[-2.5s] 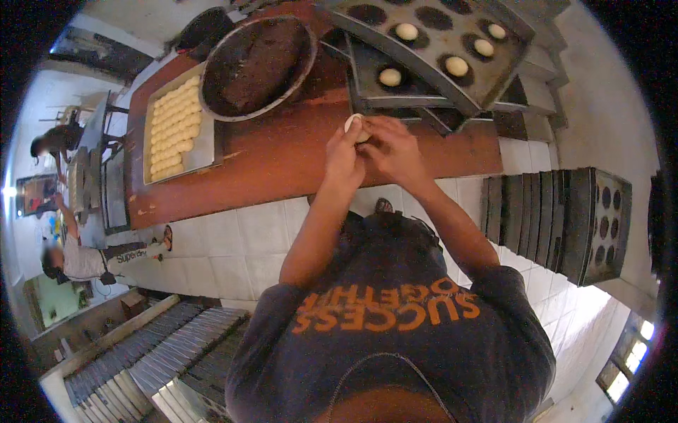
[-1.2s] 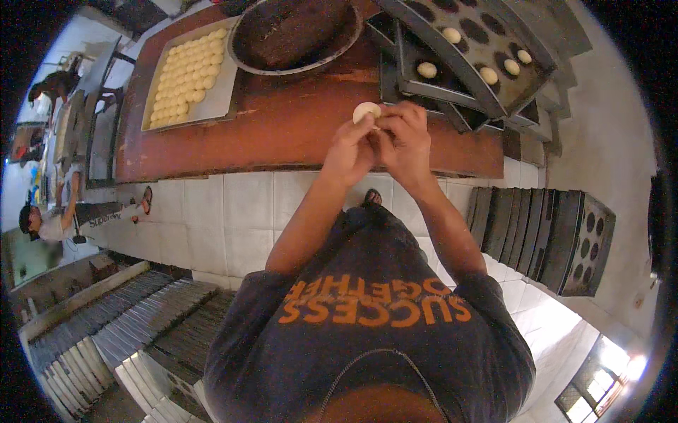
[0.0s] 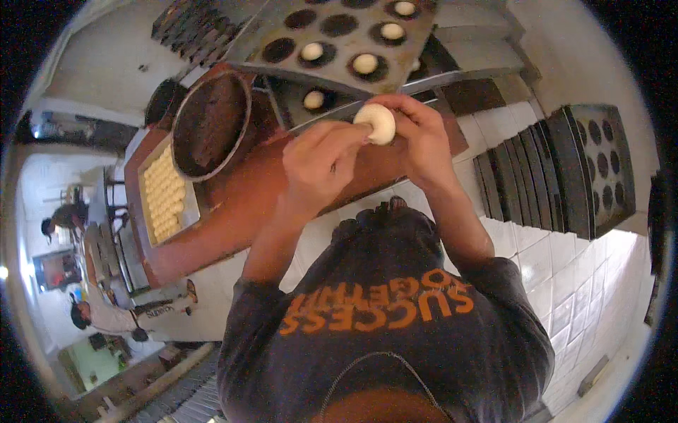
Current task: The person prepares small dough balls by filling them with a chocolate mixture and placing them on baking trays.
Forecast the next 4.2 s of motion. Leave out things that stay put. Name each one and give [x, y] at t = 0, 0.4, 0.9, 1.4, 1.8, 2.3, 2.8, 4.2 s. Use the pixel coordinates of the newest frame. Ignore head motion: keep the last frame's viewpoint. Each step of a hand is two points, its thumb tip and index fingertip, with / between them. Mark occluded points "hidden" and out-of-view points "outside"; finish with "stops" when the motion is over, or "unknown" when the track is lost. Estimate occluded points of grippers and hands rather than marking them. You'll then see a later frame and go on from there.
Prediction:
pale dough ball: [375, 124] [452, 101] [407, 49] [336, 25] stops
pale dough ball: hidden hidden hidden hidden [168, 227] [184, 214] [214, 238] [216, 197]
left hand: [361, 145]/[361, 128] [452, 109]/[456, 96] [306, 159]/[291, 158] [261, 215]/[257, 213] [187, 218]/[186, 220] [181, 213]/[184, 211] [220, 242]/[219, 233] [221, 199]/[226, 197]
right hand: [388, 109]/[371, 103] [476, 88]/[453, 86] [414, 25]/[387, 29] [341, 8]/[335, 4] [283, 30]/[284, 21] [224, 179]/[223, 171] [220, 158]/[220, 153] [235, 147]/[240, 147]

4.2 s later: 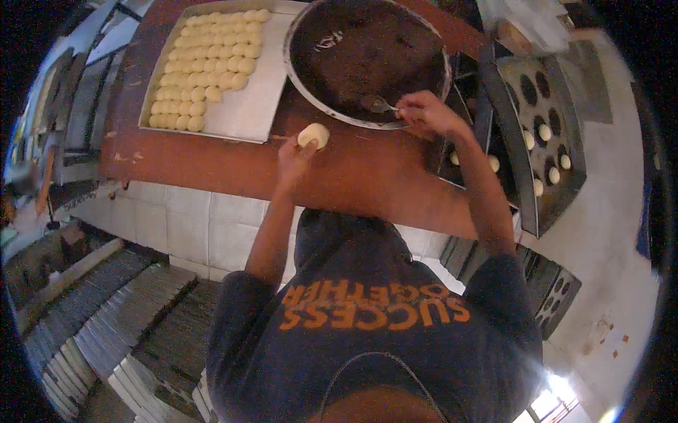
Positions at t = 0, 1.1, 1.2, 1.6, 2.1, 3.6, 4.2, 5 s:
pale dough ball: [314, 135] [339, 129] [342, 127] [427, 148] [502, 220] [524, 220] [511, 197] [538, 242]
metal fork: [386, 106] hidden hidden [341, 123] stops
left hand: [313, 139]/[314, 137] [310, 124]/[329, 116] [315, 125]/[334, 116] [402, 151]/[418, 128] [506, 219]/[500, 200] [528, 226]/[526, 211] [519, 208]/[514, 192] [527, 250]/[543, 253]
right hand: [402, 118]/[401, 120] [358, 114]/[351, 108] [365, 113]/[357, 106] [427, 158]/[436, 135] [504, 228]/[514, 222] [524, 233]/[535, 229] [514, 213]/[528, 213] [549, 234]/[544, 228]

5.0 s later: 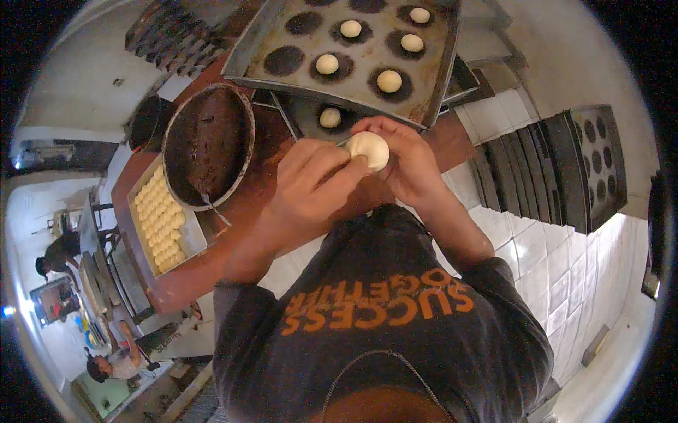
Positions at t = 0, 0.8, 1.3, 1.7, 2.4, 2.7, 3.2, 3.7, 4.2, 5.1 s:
pale dough ball: [368, 151] [407, 127] outside [371, 1] stops
pale dough ball: hidden hidden hidden hidden [181, 232] [197, 255] [228, 239] [260, 238] [257, 234] [180, 212]
metal fork: [215, 208] [215, 208] [215, 208] [215, 208] [215, 208] [216, 197] hidden hidden hidden [208, 190]
left hand: [352, 179]/[362, 164] [376, 152]/[354, 132] [283, 236]/[275, 234] [260, 261]/[252, 258] [186, 229]/[178, 230] [187, 254]/[191, 245] [234, 242]/[232, 229] [265, 244]/[263, 239] [256, 234]/[260, 233] [174, 223]/[177, 211]
right hand: [379, 125]/[358, 130] [422, 104]/[396, 110] outside outside [231, 214]/[231, 202] [230, 208]/[225, 192] [268, 130]/[262, 129] [265, 137]/[261, 141] [247, 149]/[248, 150] [214, 192]/[210, 185]

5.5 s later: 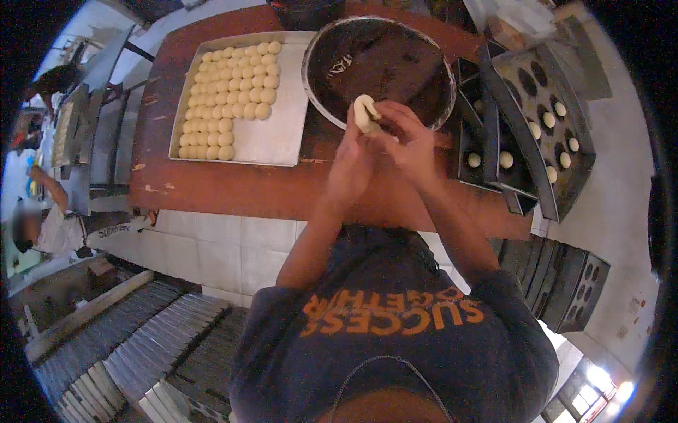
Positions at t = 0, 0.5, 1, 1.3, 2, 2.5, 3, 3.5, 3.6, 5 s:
pale dough ball: [367, 114] [495, 192] [530, 239] [534, 236] [496, 222] [469, 203] [514, 213] [571, 260] [572, 261] [587, 228]
left hand: [356, 140]/[359, 109] [498, 192]/[494, 182] [536, 243]/[532, 235] [537, 241]/[535, 235] [503, 225]/[501, 208] [471, 206]/[477, 199] [518, 219]/[515, 210] [565, 263]/[578, 257] [567, 266]/[578, 265] [506, 226]/[503, 210]
right hand: [380, 127]/[381, 108] [498, 208]/[506, 195] [532, 253]/[541, 244] [531, 253]/[542, 248] [501, 230]/[509, 223] [474, 219]/[482, 215] [519, 229]/[529, 227] [580, 255]/[581, 246] [580, 254]/[580, 247] [592, 219]/[585, 203]

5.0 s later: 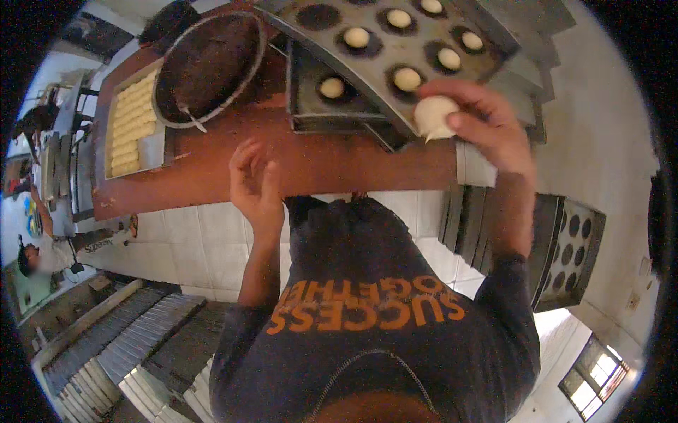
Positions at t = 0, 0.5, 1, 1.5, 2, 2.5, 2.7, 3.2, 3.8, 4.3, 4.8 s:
pale dough ball: [435, 116] [323, 10] stops
pale dough ball: [148, 129] [148, 129] [148, 129] [150, 138] [216, 159] [203, 151] [197, 158] [181, 149] [179, 117] [150, 134] [170, 111]
metal fork: [193, 118] [193, 118] [193, 118] [195, 109] [201, 103] hidden hidden hidden [196, 109] [193, 122] [193, 119]
left hand: [270, 162]/[253, 144] [161, 164]/[158, 157] [152, 138]/[147, 141] [149, 140]/[154, 134] [224, 166]/[221, 161] [206, 150]/[211, 148] [197, 156]/[206, 152] [182, 151]/[190, 142] [176, 119]/[186, 111] [146, 139]/[155, 129] [159, 133]/[184, 108]
right hand: [454, 98]/[431, 79] outside [264, 93]/[265, 85] [208, 128]/[215, 116] [213, 108]/[220, 102] [262, 70]/[259, 67] [269, 71]/[265, 69] [257, 82]/[259, 81] [206, 115]/[197, 110] [184, 115]/[186, 111] [190, 117]/[190, 102]

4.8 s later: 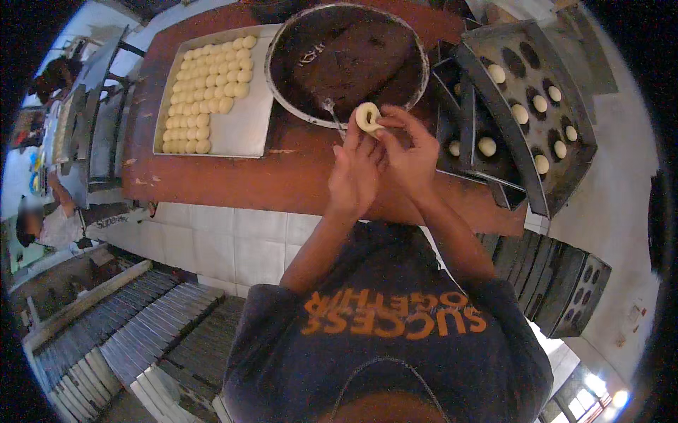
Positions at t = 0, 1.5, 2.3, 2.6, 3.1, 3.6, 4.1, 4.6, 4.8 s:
pale dough ball: [368, 117] [523, 224] [448, 186] [432, 199] [523, 231] [567, 241] [578, 259] [579, 252] [576, 254]
left hand: [336, 135]/[367, 115] [518, 225]/[517, 215] [454, 189]/[455, 178] [445, 190]/[443, 183] [522, 229]/[520, 217] [560, 240]/[560, 228] [566, 249]/[577, 238] [568, 250]/[578, 252] [567, 250]/[576, 251]
right hand: [380, 132]/[384, 115] [518, 234]/[526, 225] [454, 204]/[462, 193] [446, 209]/[455, 196] [522, 238]/[532, 231] [561, 247]/[570, 244] [584, 251]/[588, 245] [581, 242]/[576, 238] [577, 244]/[571, 237]

